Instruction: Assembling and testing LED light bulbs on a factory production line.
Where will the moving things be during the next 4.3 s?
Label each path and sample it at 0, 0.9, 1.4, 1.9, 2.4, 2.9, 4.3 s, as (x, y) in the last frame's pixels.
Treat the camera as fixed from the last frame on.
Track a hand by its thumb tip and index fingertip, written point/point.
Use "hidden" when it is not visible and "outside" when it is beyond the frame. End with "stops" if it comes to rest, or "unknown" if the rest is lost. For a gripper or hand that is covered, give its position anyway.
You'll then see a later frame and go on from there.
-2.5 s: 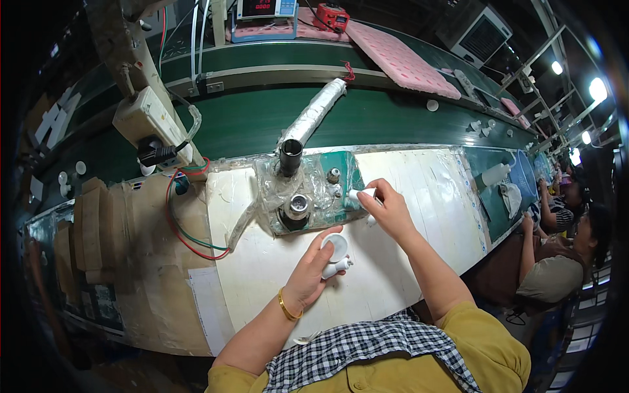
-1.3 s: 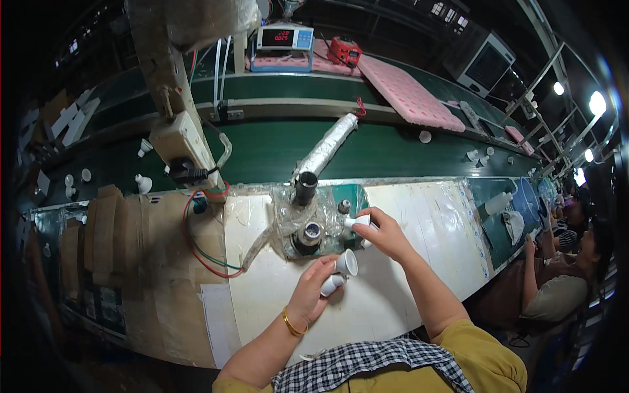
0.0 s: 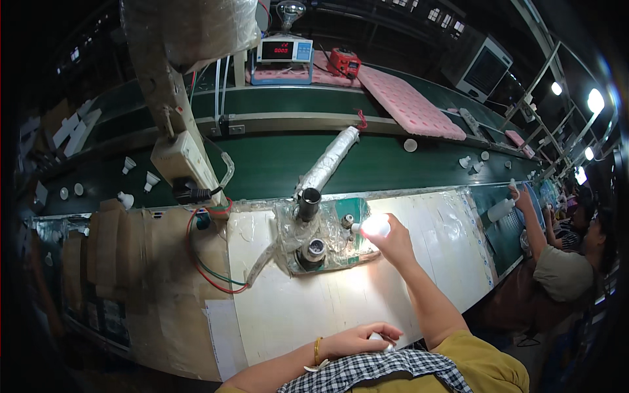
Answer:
white LED bulb: (374, 226) (288, 166) stops
white LED bulb: (379, 341) (347, 321) (356, 314) (346, 301) (346, 275) (345, 277) (371, 232)
white LED bulb: (410, 145) (410, 145) (378, 143) (372, 222) (370, 231) (372, 236) hidden
left hand: (387, 344)/(397, 337) (360, 322)/(361, 312) (360, 307)/(372, 304) (347, 294)/(351, 284) (348, 286)/(344, 267) (342, 285)/(339, 269) (345, 288)/(343, 273)
right hand: (363, 233)/(377, 221) (282, 162)/(286, 144) (375, 157)/(378, 149) (370, 237)/(371, 212) (368, 243)/(365, 213) (368, 246)/(364, 219) (361, 243)/(370, 221)

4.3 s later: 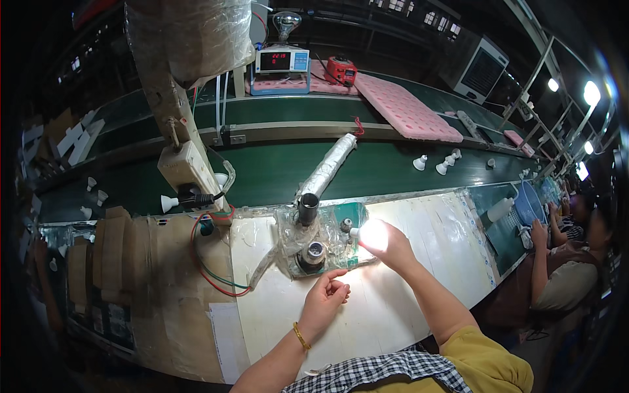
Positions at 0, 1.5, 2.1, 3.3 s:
white LED bulb: (371, 234) (228, 197) stops
white LED bulb: (420, 162) (390, 158) (356, 289) (362, 297)
white LED bulb: (442, 167) (398, 154) (362, 253) (372, 231)
left hand: (347, 288)/(345, 274) (336, 294)/(336, 285) (352, 292)/(353, 274) (363, 297)/(361, 288)
right hand: (361, 244)/(370, 223) (384, 166)/(389, 158) (361, 279)/(348, 260) (357, 240)/(364, 224)

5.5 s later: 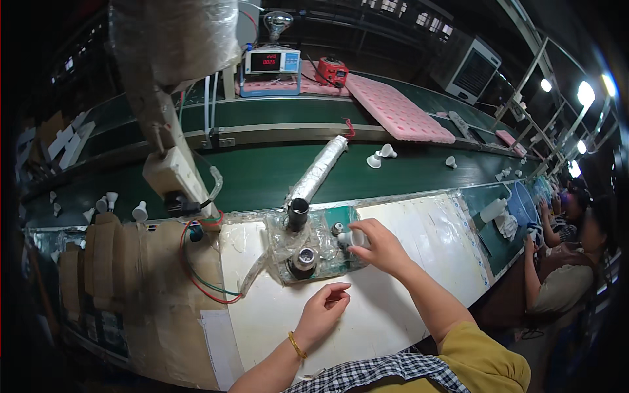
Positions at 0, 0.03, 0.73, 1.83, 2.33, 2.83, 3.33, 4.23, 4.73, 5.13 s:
white LED bulb: (352, 239) (346, 234) (251, 197) (251, 197) (251, 197) hidden hidden hidden hidden hidden
white LED bulb: (374, 160) (374, 160) (374, 160) (346, 308) (342, 303) (340, 306) (337, 303) (350, 239) (360, 238) (342, 211)
white LED bulb: (387, 151) (387, 151) (387, 151) (357, 257) (353, 242) (362, 237) (362, 239) (365, 259) (362, 246) (359, 233)
left hand: (347, 301)/(347, 287) (346, 301)/(346, 287) (336, 301)/(337, 291) (341, 296)/(352, 290) (341, 294)/(350, 290) (352, 301)/(357, 291) (342, 294)/(346, 284) (340, 294)/(337, 277) stops
right hand: (351, 248)/(352, 227) (347, 246)/(348, 223) (301, 171)/(305, 146) (356, 272)/(349, 243) (360, 239)/(362, 232) (356, 234)/(361, 231) (354, 236)/(361, 231) (355, 230)/(366, 239) (353, 230)/(363, 236) (337, 211)/(344, 216)

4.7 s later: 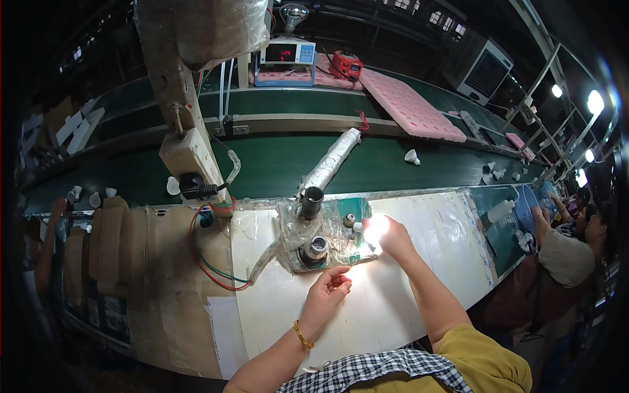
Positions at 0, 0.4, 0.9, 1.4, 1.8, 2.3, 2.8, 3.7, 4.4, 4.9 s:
white LED bulb: (372, 229) (355, 201) (277, 176) (277, 176) (277, 176) (277, 176) (277, 176) hidden hidden hidden
white LED bulb: (376, 235) (374, 222) (276, 167) (276, 167) (276, 167) hidden hidden hidden hidden hidden
white LED bulb: (412, 156) (412, 156) (412, 156) (384, 166) (374, 215) (369, 226) (373, 229) (282, 174) hidden hidden
left hand: (348, 286)/(347, 270) (345, 283)/(344, 270) (338, 284)/(338, 272) (341, 283)/(342, 272) (345, 281)/(347, 271) (347, 280)/(350, 270) (348, 283)/(350, 274) (337, 281)/(339, 273) (338, 293)/(339, 283) (329, 282)/(333, 277)
right hand: (364, 221)/(374, 229) (350, 201)/(356, 206) (289, 177)/(284, 159) (383, 181)/(382, 166) (374, 228)/(376, 208) (365, 239)/(366, 216) (365, 242)/(366, 220) (330, 195)/(326, 174) (445, 286)/(453, 279) (440, 279)/(449, 273)

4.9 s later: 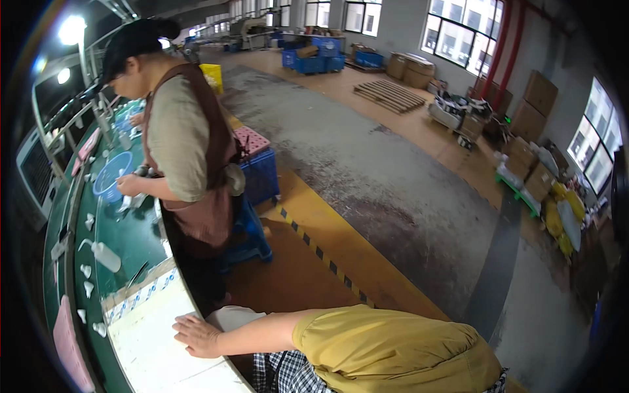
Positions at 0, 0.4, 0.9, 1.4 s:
left hand: outside outside (240, 388)/(238, 385) (239, 392)/(235, 388)
right hand: (188, 347)/(179, 334) (188, 350)/(179, 338) (190, 355)/(188, 350) (191, 349)/(188, 346)

